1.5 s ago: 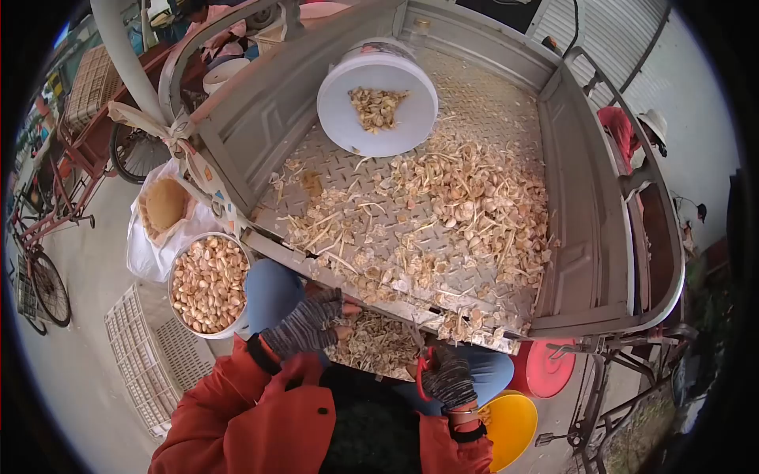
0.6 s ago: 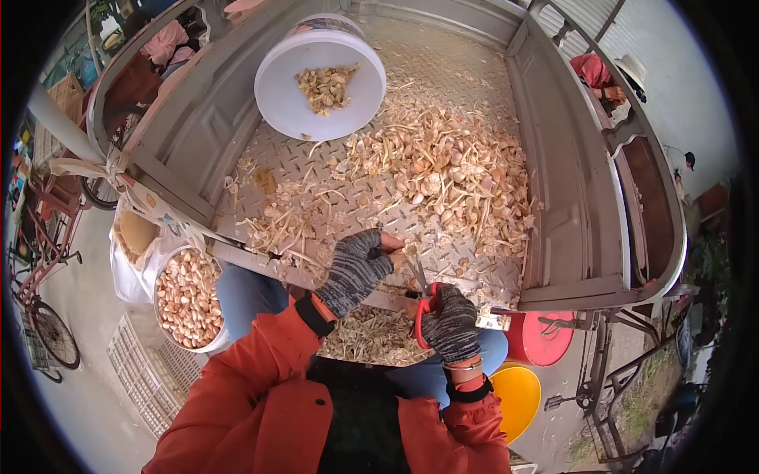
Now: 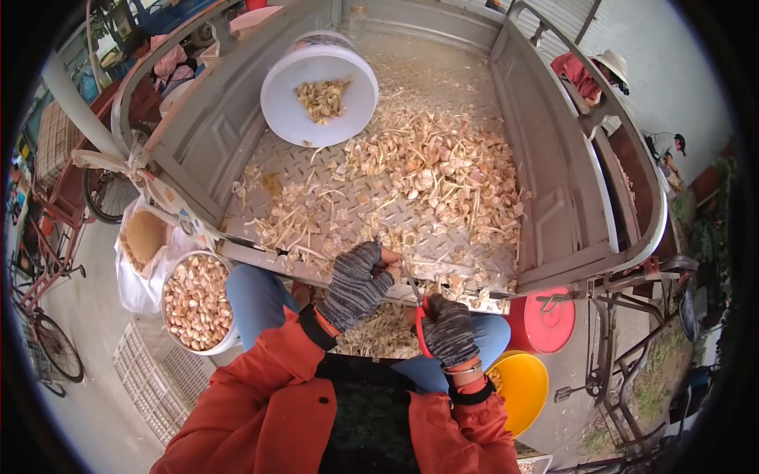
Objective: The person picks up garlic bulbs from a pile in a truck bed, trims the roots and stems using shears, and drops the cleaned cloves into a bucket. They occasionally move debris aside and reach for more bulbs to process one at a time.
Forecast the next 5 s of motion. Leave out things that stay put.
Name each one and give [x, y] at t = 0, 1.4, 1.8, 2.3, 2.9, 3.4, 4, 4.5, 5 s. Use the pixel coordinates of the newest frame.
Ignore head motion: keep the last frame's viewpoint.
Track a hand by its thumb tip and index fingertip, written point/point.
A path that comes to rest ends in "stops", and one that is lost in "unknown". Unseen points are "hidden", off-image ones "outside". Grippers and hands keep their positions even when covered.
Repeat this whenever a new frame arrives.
red-handled shears: [420, 305] [437, 232] [438, 259] [440, 251] [456, 246] [463, 257] [447, 275] [448, 227] [439, 215]
garlic bulb: hidden [395, 193] [393, 226] [400, 225] hidden hidden hidden hidden hidden
garlic bulb: hidden hidden hidden hidden hidden [420, 186] [418, 251] [373, 204] hidden
left hand: [398, 269]/[398, 260] [393, 186]/[410, 191] [399, 223]/[413, 211] [405, 221]/[414, 216] [410, 204]/[406, 191] [407, 217]/[417, 200] [425, 250]/[426, 249] [378, 205]/[382, 207] [397, 189]/[407, 172]
right hand: [419, 311]/[427, 311] [432, 234]/[440, 234] [434, 269]/[446, 256] [428, 258]/[432, 266] [450, 252]/[454, 252] [450, 264]/[459, 264] [442, 282]/[455, 278] [438, 236]/[441, 229] [437, 222]/[438, 215]

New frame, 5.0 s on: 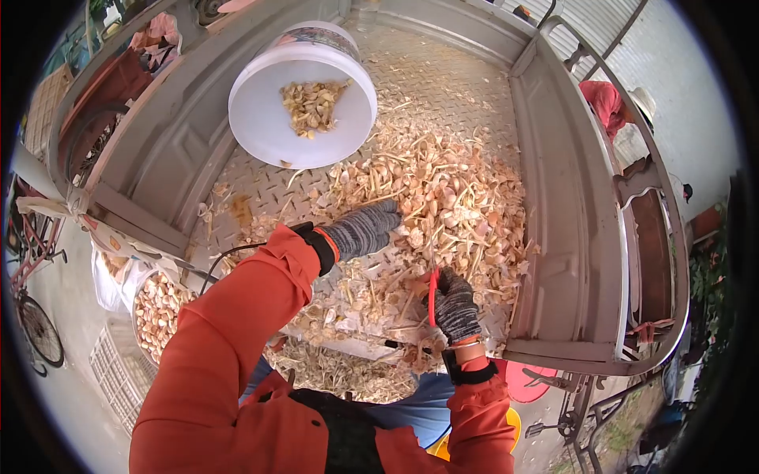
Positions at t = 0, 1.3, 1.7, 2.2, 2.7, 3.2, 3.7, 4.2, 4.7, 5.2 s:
red-handled shears: [433, 277] [438, 331] [405, 342] [376, 164] [462, 304] [420, 348] [409, 346] [402, 226] [398, 279] [399, 362]
garlic bulb: hidden [320, 303] [297, 364] [308, 312] hidden hidden hidden hidden hidden hidden
garlic bulb: hidden hidden hidden hidden [402, 235] [385, 333] [242, 331] hidden hidden hidden
garlic bulb: hidden hidden hidden hidden hidden hidden hidden hidden [359, 296] [357, 337]
left hand: [387, 234]/[401, 215] [320, 293]/[333, 305] [298, 361]/[312, 359] [306, 308]/[315, 306] [380, 247]/[397, 237] [392, 330]/[399, 325] [243, 328]/[254, 327] [165, 318]/[156, 305] [348, 301]/[361, 270] [358, 338]/[363, 315]
right hand: [429, 286]/[432, 276] [430, 338]/[436, 332] [406, 346]/[417, 341] [366, 178]/[368, 169] [442, 319]/[448, 308] [408, 364]/[431, 349] [391, 358]/[394, 356] [402, 237]/[416, 229] [375, 300]/[379, 290] [398, 376]/[416, 355]

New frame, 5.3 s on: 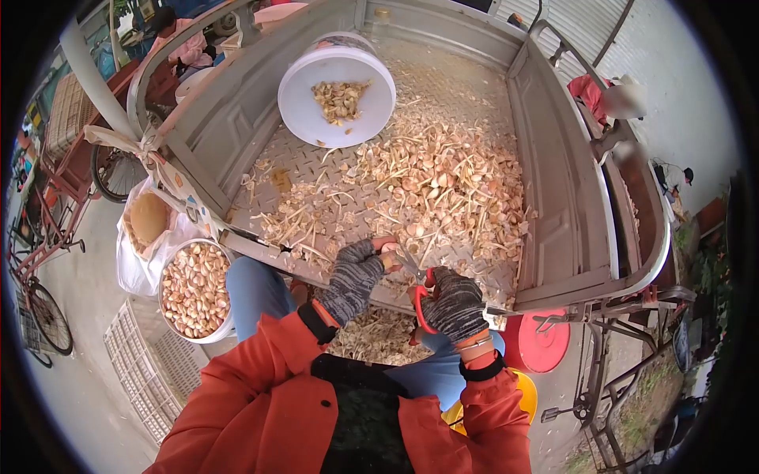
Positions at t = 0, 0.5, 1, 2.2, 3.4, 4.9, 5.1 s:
red-handled shears: [421, 281] [421, 255] [418, 215] [418, 253] [423, 256] [393, 268] [392, 276]
garlic bulb: [390, 260] [381, 234] [369, 208] hidden hidden hidden hidden
garlic bulb: hidden hidden hidden [392, 241] [376, 228] [359, 265] [356, 267]
left hand: [391, 256]/[395, 241] [381, 232]/[386, 225] [374, 208]/[381, 210] [393, 236]/[401, 230] [378, 221]/[389, 220] [359, 262]/[367, 261] [352, 260]/[360, 265]
right hand: [422, 294]/[433, 278] [412, 261]/[407, 266] [413, 219]/[422, 212] [406, 276]/[433, 250] [422, 268]/[434, 260] [388, 284]/[405, 261] [393, 288]/[402, 271]

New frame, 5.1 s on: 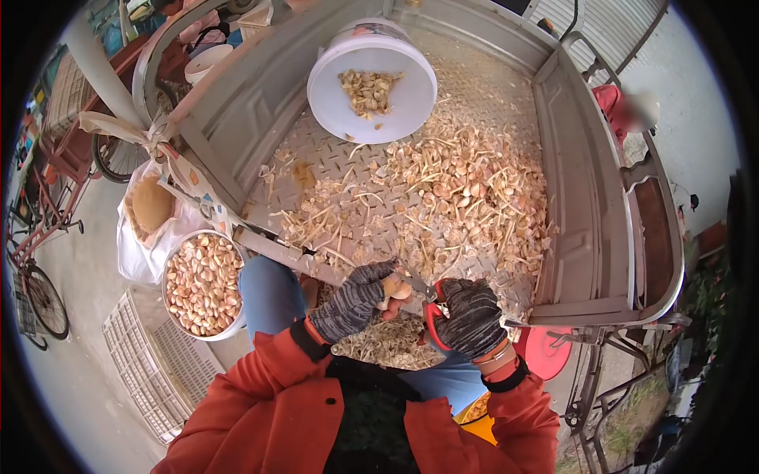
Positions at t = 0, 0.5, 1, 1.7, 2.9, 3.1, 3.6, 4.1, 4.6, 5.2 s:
red-handled shears: [432, 296] [457, 267] [436, 199] [478, 281] [498, 235] [487, 224] [467, 230] [456, 302] [489, 275] [533, 403]
garlic bulb: [398, 288] [222, 265] hidden hidden hidden hidden hidden hidden hidden hidden
garlic bulb: hidden hidden hidden hidden hidden hidden [448, 234] [420, 276] [424, 279] [468, 314]
left hand: [397, 282]/[403, 285] [218, 264]/[223, 258] [193, 288]/[178, 264] [435, 221]/[446, 207] [445, 196]/[446, 184] [439, 199]/[445, 179] [454, 246]/[450, 231] [424, 272]/[433, 256] [430, 278]/[438, 263] [474, 316]/[476, 321]
right hand: [433, 308]/[442, 292] [460, 275]/[467, 270] [442, 204]/[448, 196] [468, 297]/[476, 281] [498, 242]/[500, 229] [485, 231]/[488, 223] [454, 238]/[460, 232] [449, 316]/[467, 299] [469, 283]/[472, 284] [520, 394]/[524, 400]

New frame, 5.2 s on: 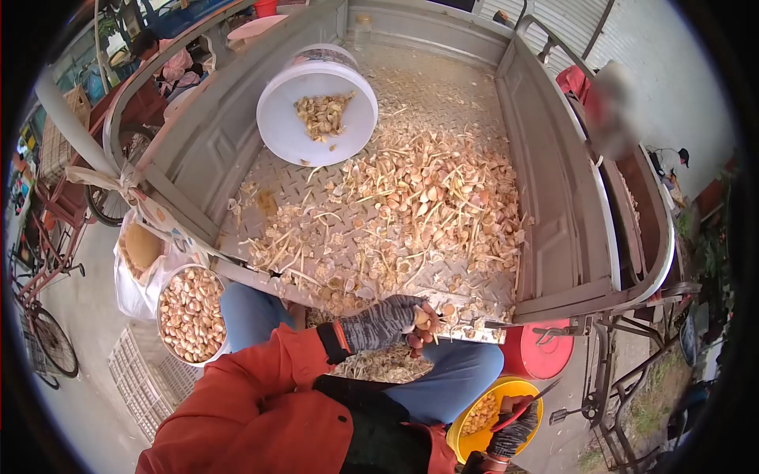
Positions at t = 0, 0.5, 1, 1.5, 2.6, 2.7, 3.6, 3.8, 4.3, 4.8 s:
red-handled shears: [525, 405] [506, 367] [459, 271] [408, 281] [417, 191] [419, 195] [408, 281] [392, 308] [377, 308] [361, 264]
garlic bulb: hidden [399, 202] [398, 218] [375, 287] hidden hidden hidden hidden hidden hidden
garlic bulb: hidden hidden hidden hidden hidden hidden [361, 281] [350, 294] [345, 288] [275, 266]
left hand: [428, 320]/[433, 325] [380, 207]/[395, 203] [405, 228]/[407, 219] [376, 285]/[384, 281] [384, 202]/[390, 194] [387, 211]/[394, 200] [367, 279]/[378, 271] [345, 291]/[362, 276] [345, 286]/[355, 277] [271, 263]/[278, 254]
right hand: [509, 398]/[515, 403] [494, 365]/[502, 359] [436, 278]/[440, 269] [399, 295]/[413, 275] [415, 194]/[424, 190] [418, 201]/[423, 195] [394, 291]/[407, 276] [385, 322]/[406, 303] [369, 316]/[390, 310] [346, 275]/[353, 280]

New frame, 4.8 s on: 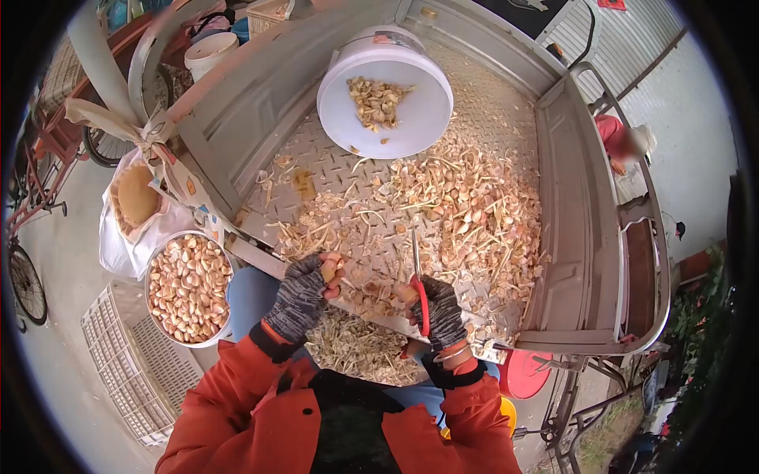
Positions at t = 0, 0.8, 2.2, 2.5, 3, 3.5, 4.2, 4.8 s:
red-handled shears: [419, 282] [438, 215] [451, 328] [458, 300] [472, 265] [416, 198] [435, 233] [464, 245]
garlic bulb: hidden hidden [422, 316] [407, 277] hidden hidden hidden hidden
left hand: [325, 267]/[332, 257] [266, 286]/[267, 262] [427, 315]/[427, 319] [415, 275]/[419, 280] [399, 205]/[414, 193] [374, 204]/[380, 199] [380, 259]/[389, 236] [405, 244]/[402, 236]
right hand: [403, 291]/[406, 296] [443, 227]/[448, 220] [451, 342]/[457, 323] [443, 311]/[447, 308] [469, 270]/[469, 263] [420, 206]/[428, 198] [437, 239]/[442, 228] [446, 258]/[450, 245]

